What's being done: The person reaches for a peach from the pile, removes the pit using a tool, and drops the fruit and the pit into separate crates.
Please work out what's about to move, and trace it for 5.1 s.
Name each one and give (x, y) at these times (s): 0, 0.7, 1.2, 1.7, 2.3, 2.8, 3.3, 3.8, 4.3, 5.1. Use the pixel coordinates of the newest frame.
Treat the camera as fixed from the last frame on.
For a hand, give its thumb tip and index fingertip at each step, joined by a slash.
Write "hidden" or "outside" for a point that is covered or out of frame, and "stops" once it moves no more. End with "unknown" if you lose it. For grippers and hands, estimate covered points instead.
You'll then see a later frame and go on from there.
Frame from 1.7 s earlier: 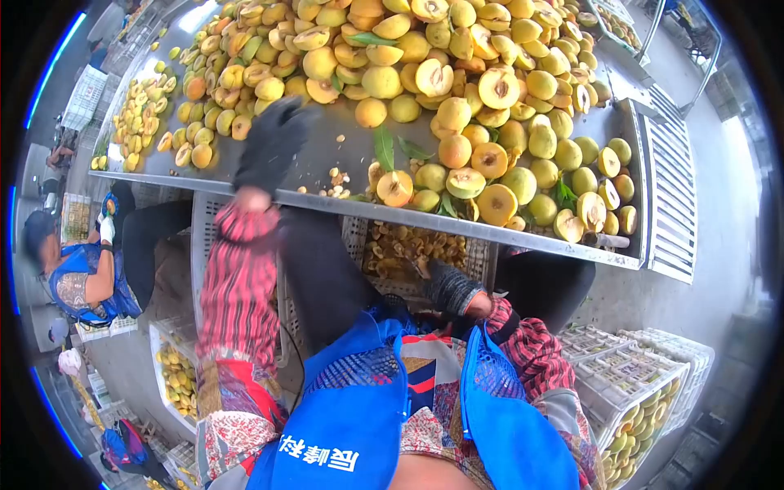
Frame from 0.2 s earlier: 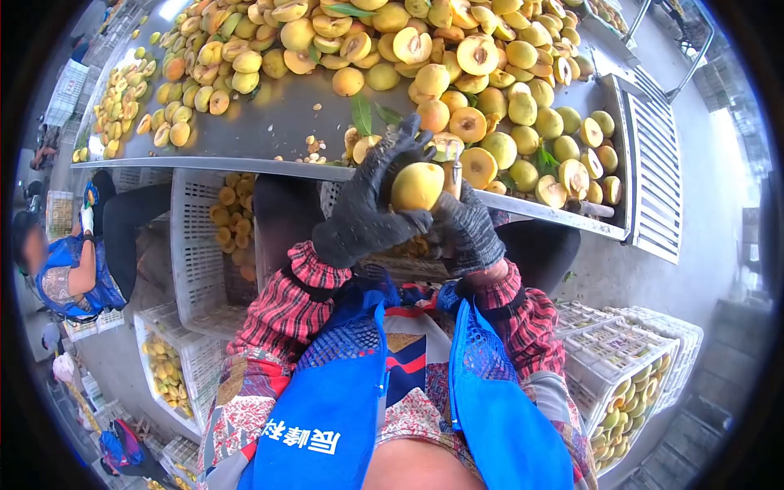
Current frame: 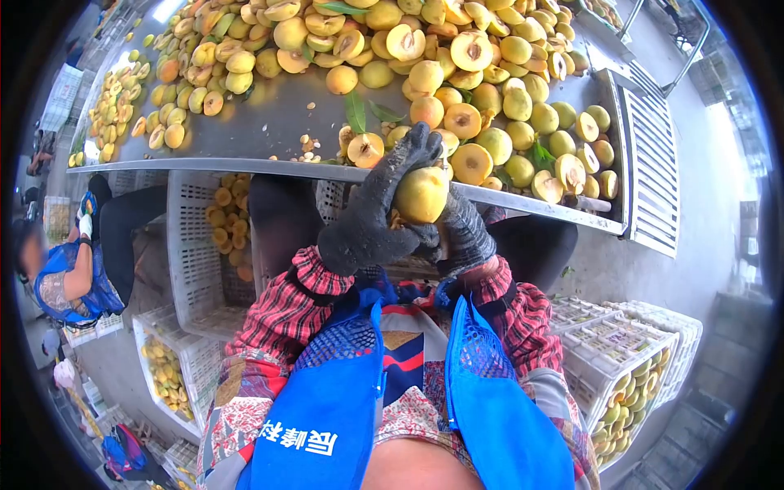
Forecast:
wooden-handled pitting tool: (443, 180) (425, 209) (413, 207) (398, 219) (392, 227) (379, 219) (382, 221) (406, 229) (412, 219) (421, 204)
yellow peach half: (421, 195) (391, 185) (391, 191) (392, 200) (388, 205) (380, 197) (387, 198) (272, 188) hidden hidden
orange-yellow peach half: (342, 80) (342, 80) (342, 80) (342, 80) (342, 80) (342, 80) (342, 80) (342, 80) (342, 80) (366, 156)
left hand: (447, 234)/(434, 150) (371, 144)/(411, 147) (378, 157)/(412, 153) (407, 195)/(412, 175) (399, 209)/(389, 184) (377, 182)/(391, 161) (358, 167)/(387, 151) (237, 178)/(253, 160) (308, 90)/(296, 84) (354, 120)/(401, 130)
right hand: (416, 215)/(413, 183) (418, 239)/(426, 220) (408, 233)/(416, 218) (392, 247)/(397, 222) (389, 259)/(383, 236) (378, 245)/(371, 250) (383, 255)/(369, 257) (393, 260)/(388, 248) (417, 276)/(417, 271) (417, 235)/(417, 209)

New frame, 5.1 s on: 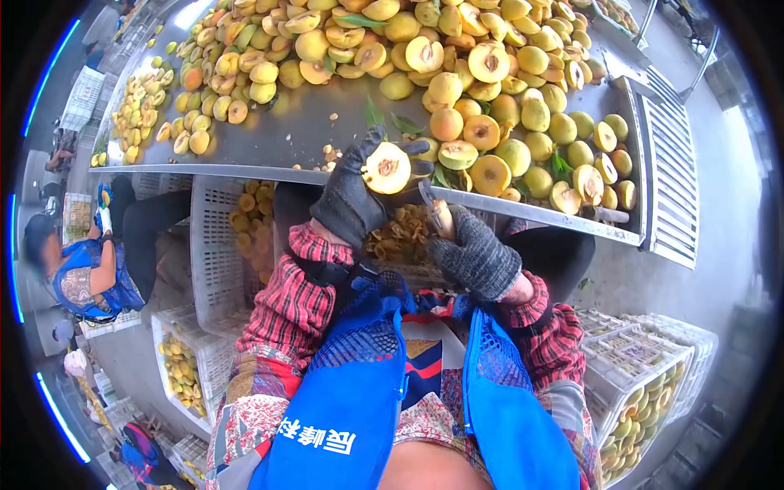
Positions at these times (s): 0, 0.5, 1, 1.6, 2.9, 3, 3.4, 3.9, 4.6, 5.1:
wooden-handled pitting tool: (439, 214) (453, 183) (442, 225) (428, 230) (438, 243) (422, 247) (423, 257) (432, 248) (451, 225) (472, 192)
orange-yellow peach half: (386, 168) (420, 202) (421, 202) (420, 217) (347, 213) (285, 208) hidden hidden hidden hidden
red-blushed peach half: (446, 124) (446, 124) (446, 124) (446, 124) (446, 124) (446, 124) (446, 124) (447, 137) (413, 180) (429, 201)
left hand: (374, 133)/(420, 142) (430, 212)/(427, 178) (442, 214)/(445, 198) (419, 189)/(436, 186) (361, 197)/(362, 175) (284, 194)/(283, 175) (401, 123)/(402, 114) (437, 150)/(461, 123) (397, 134)/(440, 151) (442, 217)/(448, 196)
right hand: (434, 245)/(435, 220) (434, 217)/(456, 188) (438, 249)/(441, 226) (422, 255)/(431, 239) (439, 272)/(427, 260) (421, 280)/(419, 263) (422, 275)/(423, 262) (432, 270)/(437, 254) (441, 252)/(448, 237) (452, 218)/(471, 199)

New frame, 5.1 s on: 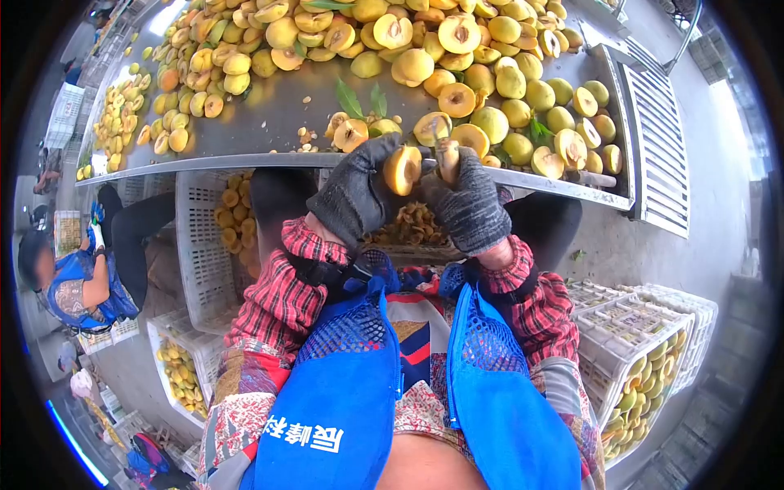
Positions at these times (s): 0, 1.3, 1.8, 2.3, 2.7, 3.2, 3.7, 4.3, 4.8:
wooden-handled pitting tool: (446, 157) (418, 200) (408, 204) (402, 216) (401, 222) (422, 221) (407, 227) (439, 195) (438, 165)
red-blushed peach half: (402, 169) (398, 181) (397, 190) (395, 202) (396, 208) (380, 193) hidden hidden hidden
yellow peach half: (413, 65) (413, 65) (413, 65) (413, 65) (413, 65) (413, 65) (413, 65) (368, 88) (406, 178)
left hand: (416, 184)/(421, 162) (388, 151)/(418, 142) (385, 159)/(413, 154) (393, 175)/(417, 177) (401, 180)/(422, 182) (383, 177)/(388, 166) (342, 88)/(341, 60) (357, 62)/(395, 61) (414, 191)/(419, 155)
right hand: (428, 184)/(446, 165) (407, 223)/(416, 204) (397, 229)/(395, 205) (403, 242)/(397, 226) (397, 254)/(388, 245) (427, 246)/(411, 245) (408, 252)/(412, 238) (429, 218)/(431, 215) (420, 190)/(436, 171)

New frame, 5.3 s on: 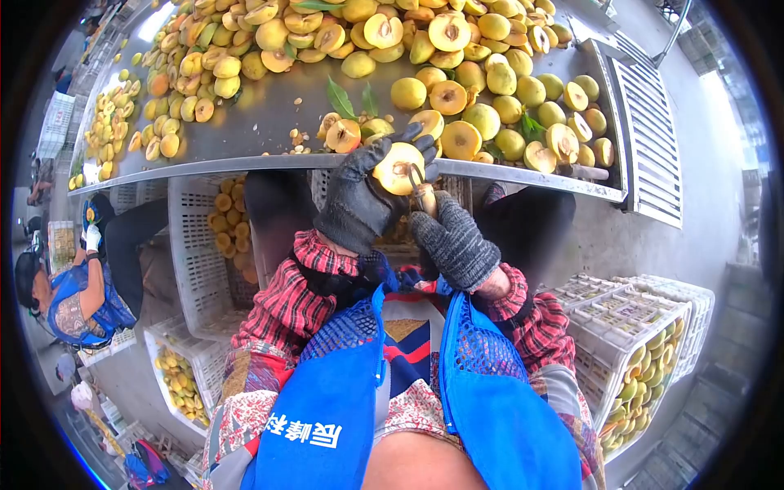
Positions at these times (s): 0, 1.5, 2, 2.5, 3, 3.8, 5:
wooden-handled pitting tool: (423, 195) (408, 221) (406, 213) (398, 213) (398, 202) (417, 214) (441, 185)
yellow peach half: (398, 168) (400, 207) (400, 199) (390, 190) (222, 182) hidden hidden
yellow peach half: (383, 31) (383, 31) (383, 31) (383, 31) (383, 31) (393, 44) (415, 168)
left hand: (382, 135)/(415, 127) (421, 200)/(427, 187) (412, 184)/(420, 181) (375, 153)/(406, 153) (216, 165)/(218, 151) (397, 43)/(385, 30) (389, 129)/(440, 125)
right hand: (414, 222)/(418, 210) (408, 251)/(411, 243) (409, 241)/(399, 245) (404, 234)/(387, 233) (399, 233)/(395, 222) (413, 238)/(412, 227) (431, 210)/(439, 191)

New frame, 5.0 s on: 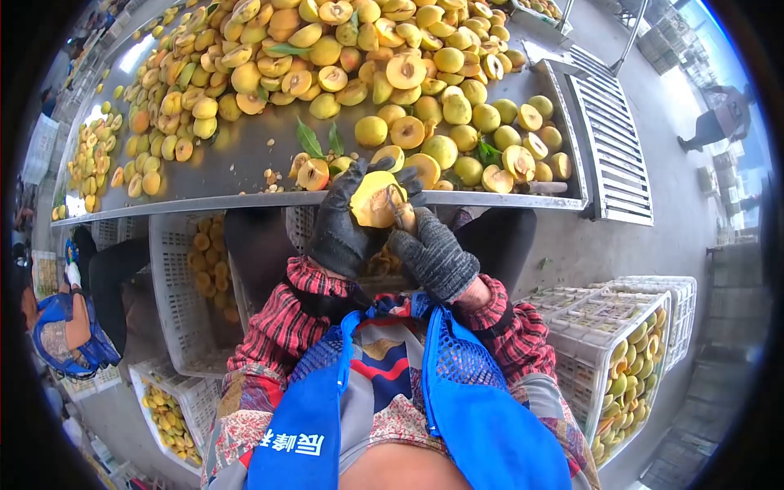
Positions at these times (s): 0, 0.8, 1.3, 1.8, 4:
wooden-handled pitting tool: (402, 213) (394, 222) (386, 238) (373, 235) (392, 158)
yellow peach half: (377, 200) (380, 210) (375, 228) (367, 224) hidden
left hand: (352, 165)/(397, 159) (364, 184)/(389, 173) (385, 217)/(374, 213) (374, 221)/(376, 207) (362, 179)/(367, 154)
right hand: (393, 236)/(401, 219) (386, 247)/(384, 205) (387, 274)/(379, 260) (378, 273)/(380, 275) (371, 182)/(378, 165)

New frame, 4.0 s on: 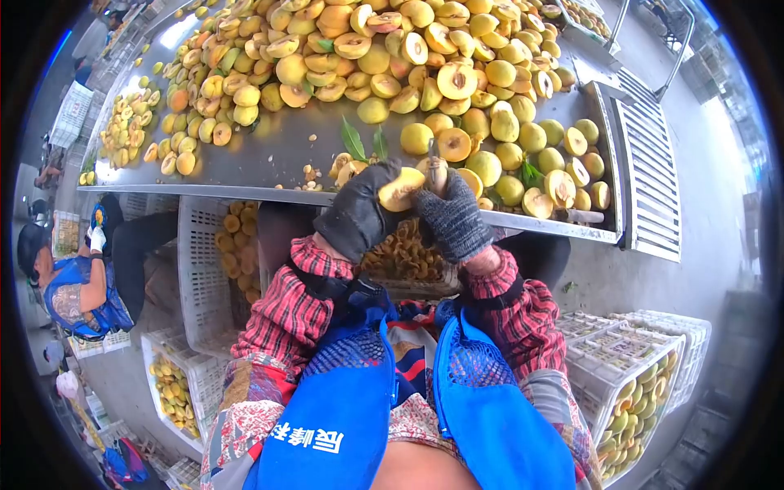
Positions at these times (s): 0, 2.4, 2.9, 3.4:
wooden-handled pitting tool: (437, 173) (412, 252) (406, 257) (401, 246)
yellow peach half: (401, 190) (399, 238) (395, 245) (382, 229)
left hand: (405, 192)/(413, 166) (402, 234)/(401, 227) (412, 253)/(412, 229) (386, 220)/(391, 219)
right hand: (414, 195)/(422, 178) (398, 289)/(389, 271) (397, 299)/(378, 277) (409, 279)/(391, 267)

